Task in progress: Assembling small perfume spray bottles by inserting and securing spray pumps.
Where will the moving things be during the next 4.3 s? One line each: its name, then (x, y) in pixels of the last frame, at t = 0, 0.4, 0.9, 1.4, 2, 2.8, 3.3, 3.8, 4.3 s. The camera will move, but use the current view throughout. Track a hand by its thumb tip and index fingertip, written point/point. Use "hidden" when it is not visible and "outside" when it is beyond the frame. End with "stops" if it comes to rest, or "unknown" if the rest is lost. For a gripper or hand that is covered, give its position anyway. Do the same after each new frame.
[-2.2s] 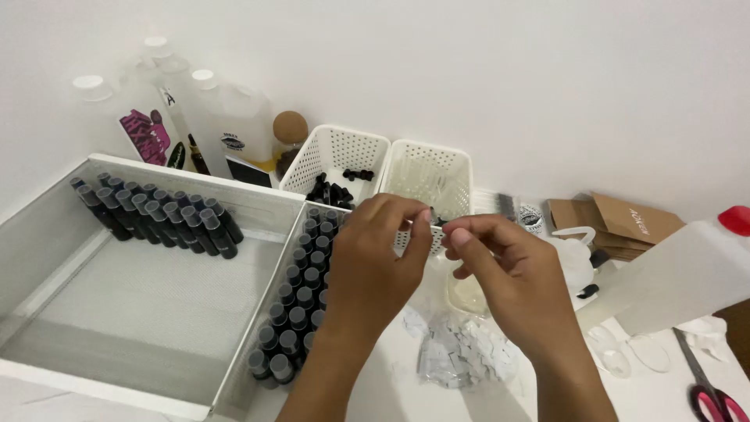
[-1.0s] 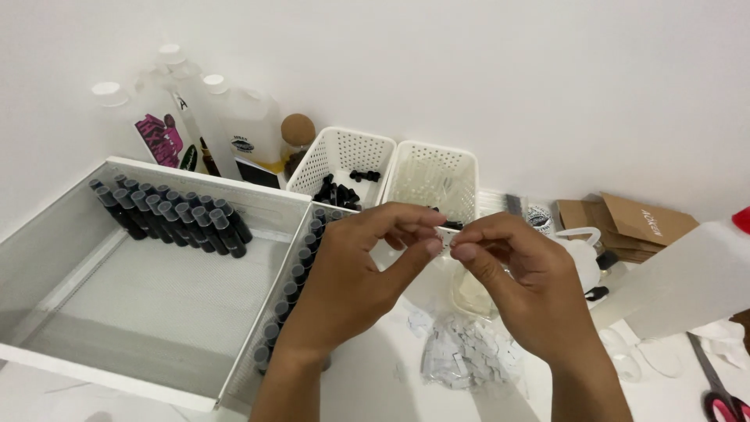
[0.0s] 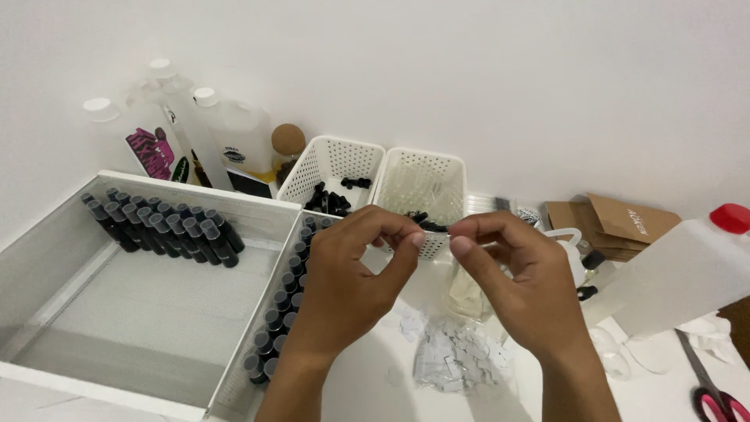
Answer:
black spray bottle with clear cap: hidden hidden (312, 363) (337, 373) (457, 207) (413, 166) (410, 174) (447, 185) (460, 188)
small AOKER logo sticker: (437, 233) (442, 235) (489, 228) (484, 229) (475, 218) (465, 207) (453, 211) (458, 209) (463, 209)
left hand: (419, 235)/(418, 243) (424, 251)/(420, 220) (309, 354)/(298, 342) (336, 383)/(325, 359) (442, 202)/(426, 168) (416, 203)/(413, 181) (412, 212)/(421, 190) (442, 224)/(455, 176) (457, 224)/(471, 176)
right hand: (458, 241)/(454, 239) (465, 237)/(467, 241) (508, 224)/(505, 225) (496, 237)/(508, 214) (469, 231)/(522, 188) (481, 212)/(472, 216) (472, 216)/(462, 219) (476, 214)/(462, 207) (480, 215)/(472, 219)

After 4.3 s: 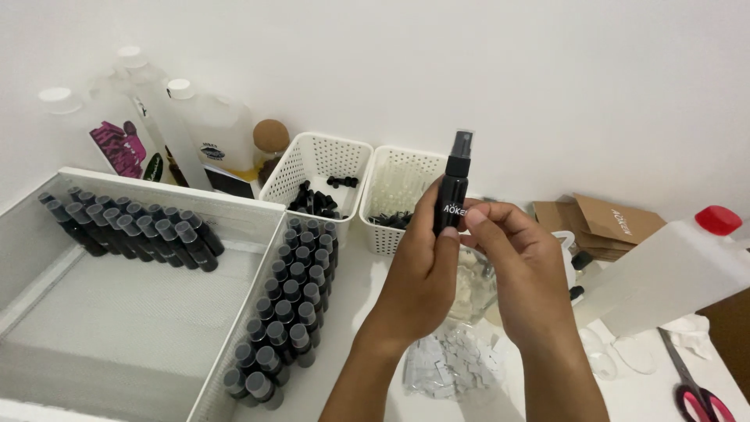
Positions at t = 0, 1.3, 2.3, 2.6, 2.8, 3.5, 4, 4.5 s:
small AOKER logo sticker: (455, 210) (447, 217) (445, 217) (445, 217) (443, 217) (442, 217) (441, 217) (451, 221)
left hand: (449, 226)/(464, 175) (445, 224)/(460, 191) (444, 222)/(456, 189) (443, 220)/(456, 187) (442, 221)/(455, 188) (441, 221)/(453, 191) (442, 221)/(453, 184) (452, 225)/(472, 187)
right hand: (473, 216)/(464, 220) (467, 221)/(457, 226) (463, 222)/(456, 226) (462, 223)/(455, 227) (462, 222)/(455, 226) (459, 223)/(456, 227) (460, 221)/(455, 205) (466, 225)/(468, 214)

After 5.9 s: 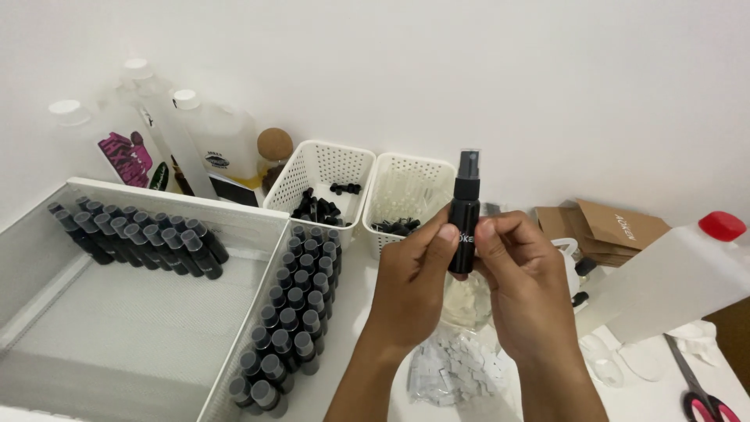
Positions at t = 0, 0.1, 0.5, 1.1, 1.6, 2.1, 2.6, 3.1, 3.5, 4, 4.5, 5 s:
black spray bottle with clear cap: (465, 212) (465, 211) (470, 210) (483, 207) (489, 197) (394, 236) (234, 221) (222, 241) (220, 245) stops
black spray bottle with clear cap: (306, 353) (306, 353) (306, 353) (306, 353) (306, 353) (306, 353) (306, 353) (306, 353) (306, 353) (306, 353) (303, 362) (355, 350)
left hand: (450, 228)/(475, 204) (449, 226)/(476, 210) (453, 229)/(478, 221) (451, 234)/(478, 210) (450, 230)/(460, 186) (419, 231)/(405, 204) (238, 226)/(242, 212) (207, 227)/(222, 225) (202, 231)/(220, 211) (322, 284)/(320, 293) (285, 336)/(289, 335) (340, 316)/(344, 321)
right hand: (483, 224)/(480, 242) (485, 221)/(479, 239) (477, 224)/(478, 234) (489, 232)/(487, 236) (506, 198)/(539, 139) (465, 300)/(494, 217) (503, 282)/(501, 263) (554, 270)/(545, 252) (564, 279)/(550, 260) (528, 312)/(515, 313) (527, 315)/(515, 308) (530, 313)/(515, 305)

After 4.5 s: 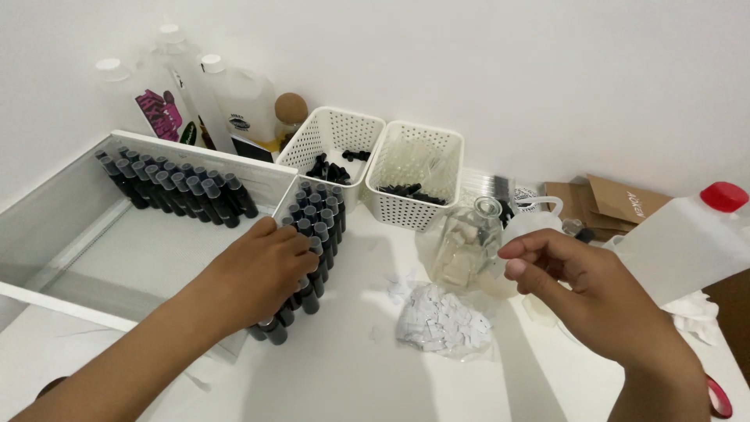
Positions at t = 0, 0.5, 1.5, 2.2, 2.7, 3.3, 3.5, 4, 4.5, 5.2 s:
black spray bottle with clear cap: (307, 294) (354, 289) hidden hidden hidden (350, 284) stops
small AOKER logo sticker: hidden hidden hidden hidden (481, 318) (474, 247) (466, 227) (462, 207) (439, 179) (435, 187)
left hand: (295, 278)/(299, 276) (345, 265)/(348, 269) (376, 301)/(371, 295) (367, 303)/(363, 296) (365, 298)/(362, 294) (426, 301)/(436, 272) (446, 269)/(457, 242) (439, 232)/(461, 205) (415, 210)/(440, 178) (416, 206)/(430, 195)
right hand: (513, 266)/(504, 261) (515, 264)/(504, 258) (486, 338)/(492, 327) (496, 316)/(490, 317) (494, 312)/(489, 315) (480, 252)/(479, 251) (475, 225)/(479, 219) (474, 219)/(481, 206) (446, 187)/(449, 182) (440, 195)/(440, 191)

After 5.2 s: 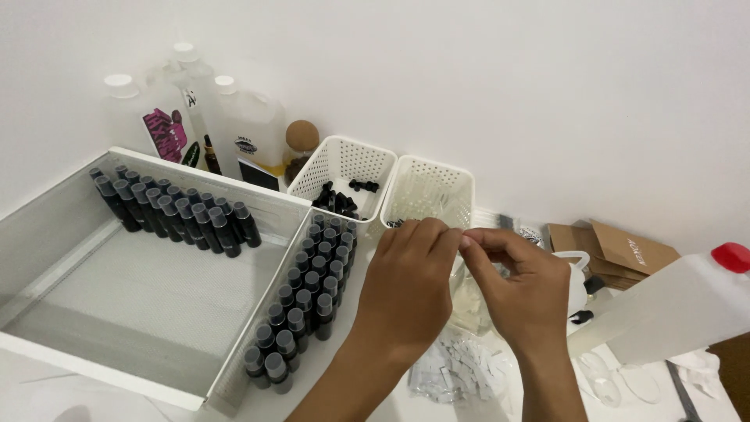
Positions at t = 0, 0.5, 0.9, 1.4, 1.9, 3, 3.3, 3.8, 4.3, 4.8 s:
small AOKER logo sticker: (462, 234) (461, 237) (462, 238) (465, 238) (459, 234) (480, 243) (473, 244) (458, 247) (454, 249) (437, 227)
left hand: (441, 253)/(456, 242) (442, 251)/(456, 244) (442, 252)/(455, 247) (448, 249)/(458, 242) (443, 247)/(455, 243) (415, 255)/(410, 268) (408, 282)/(409, 299) (431, 228)/(437, 264) (445, 252)/(448, 268) (429, 230)/(436, 247)
right hand: (466, 242)/(465, 238) (465, 245)/(467, 240) (466, 246)/(467, 241) (473, 248)/(470, 242) (464, 244)/(463, 239) (492, 244)/(490, 249) (486, 246)/(482, 251) (479, 245)/(471, 244) (472, 250)/(466, 249) (486, 240)/(481, 237)

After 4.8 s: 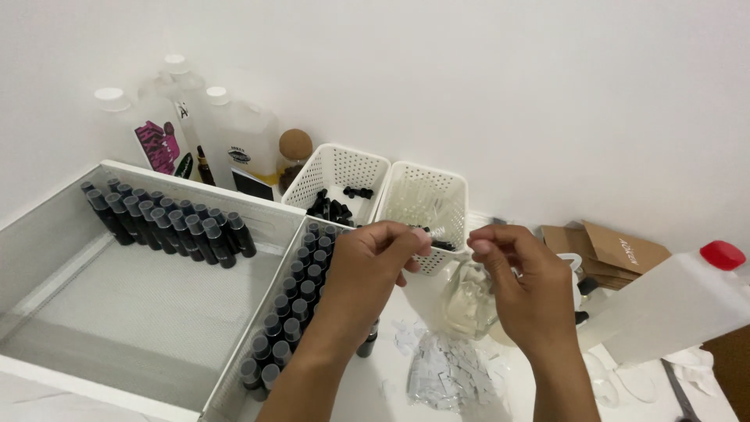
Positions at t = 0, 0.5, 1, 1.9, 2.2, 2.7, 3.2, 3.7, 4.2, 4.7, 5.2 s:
black spray bottle with clear cap: (367, 340) (367, 340) (367, 340) (367, 340) (368, 342) (404, 262) (429, 221) (431, 226) (437, 225) (444, 226) (453, 229)
small AOKER logo sticker: (431, 232) (455, 233) (447, 249) (475, 234) (489, 225) (479, 228) (470, 231) (461, 234) (472, 231) (453, 245) (454, 250)
left hand: (424, 235)/(431, 252) (446, 239)/(455, 239) (440, 252)/(445, 255) (436, 252)/(421, 206) (372, 348)/(374, 311) (402, 251)/(392, 223) (432, 237)/(442, 227) (411, 224)/(435, 225) (419, 240)/(439, 231) (426, 235)/(448, 230) (435, 240)/(455, 236)
right hand: (480, 244)/(476, 240) (456, 242)/(456, 242) (446, 261)/(449, 264) (486, 235)/(485, 232) (488, 233)/(499, 225) (420, 290)/(447, 234) (438, 261)/(486, 218) (475, 235)/(459, 238) (485, 237)/(476, 234) (468, 247)/(461, 251) (466, 250)/(460, 258)

